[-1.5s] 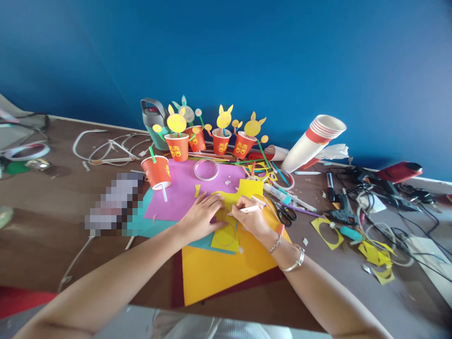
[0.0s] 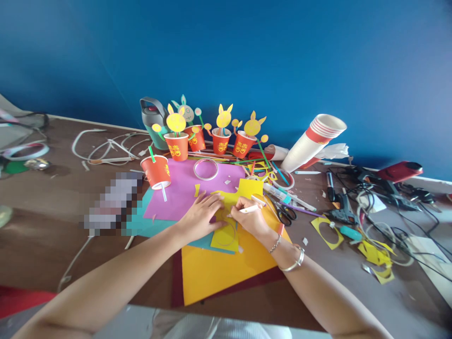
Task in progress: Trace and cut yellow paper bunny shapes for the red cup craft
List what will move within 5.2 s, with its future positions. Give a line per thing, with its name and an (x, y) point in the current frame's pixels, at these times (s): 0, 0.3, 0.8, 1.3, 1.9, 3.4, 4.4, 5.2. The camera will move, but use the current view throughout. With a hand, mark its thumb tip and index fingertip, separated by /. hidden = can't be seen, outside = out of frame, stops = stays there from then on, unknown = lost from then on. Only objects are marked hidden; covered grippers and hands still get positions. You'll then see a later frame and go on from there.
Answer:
yellow paper piece with traced shapes: (230, 215) (230, 215) (230, 215) (230, 215) (230, 215) (231, 212) (228, 196) (229, 195)
slim white pen: (249, 209) (249, 208) (249, 208) (249, 208) (248, 208) (259, 200) (256, 204) (256, 202)
left hand: (224, 222)/(225, 209) (225, 223)/(225, 209) (224, 222)/(225, 209) (224, 223)/(225, 209) (224, 222)/(225, 209) (224, 226)/(225, 211) (222, 223)/(223, 201) (225, 231)/(224, 198)
right hand: (233, 207)/(241, 213) (234, 205)/(241, 212) (234, 205)/(242, 212) (233, 206)/(241, 213) (232, 207)/(241, 213) (247, 193)/(254, 202) (242, 195)/(250, 205) (242, 193)/(247, 202)

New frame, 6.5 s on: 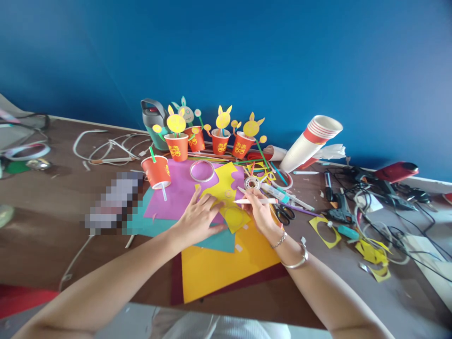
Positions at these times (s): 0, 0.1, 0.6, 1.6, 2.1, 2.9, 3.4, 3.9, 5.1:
yellow paper piece with traced shapes: (226, 195) (226, 195) (232, 203) (211, 199) stops
left hand: (224, 225)/(226, 205) (225, 225)/(226, 205) (232, 243)/(240, 220) (222, 217)/(224, 213) (219, 214)/(221, 218) (217, 212)/(220, 217) (217, 212)/(220, 217) (217, 212)/(220, 217) (221, 213)/(225, 215)
right hand: (245, 191)/(248, 202) (248, 190)/(251, 200) (255, 188)/(256, 198) (237, 196)/(243, 203) (234, 197)/(243, 205) (233, 199)/(241, 205) (233, 199)/(240, 204) (233, 198)/(242, 204) (227, 225)/(224, 222)

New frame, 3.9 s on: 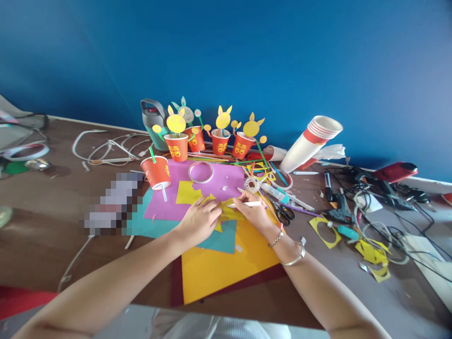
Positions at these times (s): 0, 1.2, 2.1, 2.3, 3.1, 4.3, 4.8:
slim white pen: (249, 204) (264, 201) stops
white marker with pink end: hidden (235, 228) (205, 212) (206, 213) (205, 208) (240, 211) (255, 199)
marker cap with pink tip: hidden hidden (226, 211) (227, 214) (225, 212) (221, 219) (220, 217)
right hand: (233, 199)/(242, 205) (227, 226)/(224, 223) (248, 217)/(246, 217) (241, 218)/(237, 217) (233, 215)/(229, 219) (246, 200)/(236, 197) (247, 189)/(241, 197)

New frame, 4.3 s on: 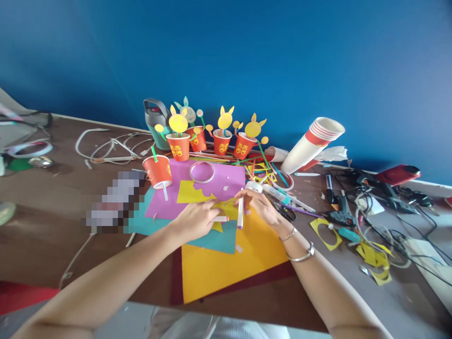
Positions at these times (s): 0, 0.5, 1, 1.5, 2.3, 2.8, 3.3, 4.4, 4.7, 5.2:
white marker with pink end: (241, 211) (255, 199) (249, 207) stops
right hand: (247, 201)/(237, 197) (248, 189)/(242, 197) (234, 200)/(242, 207) stops

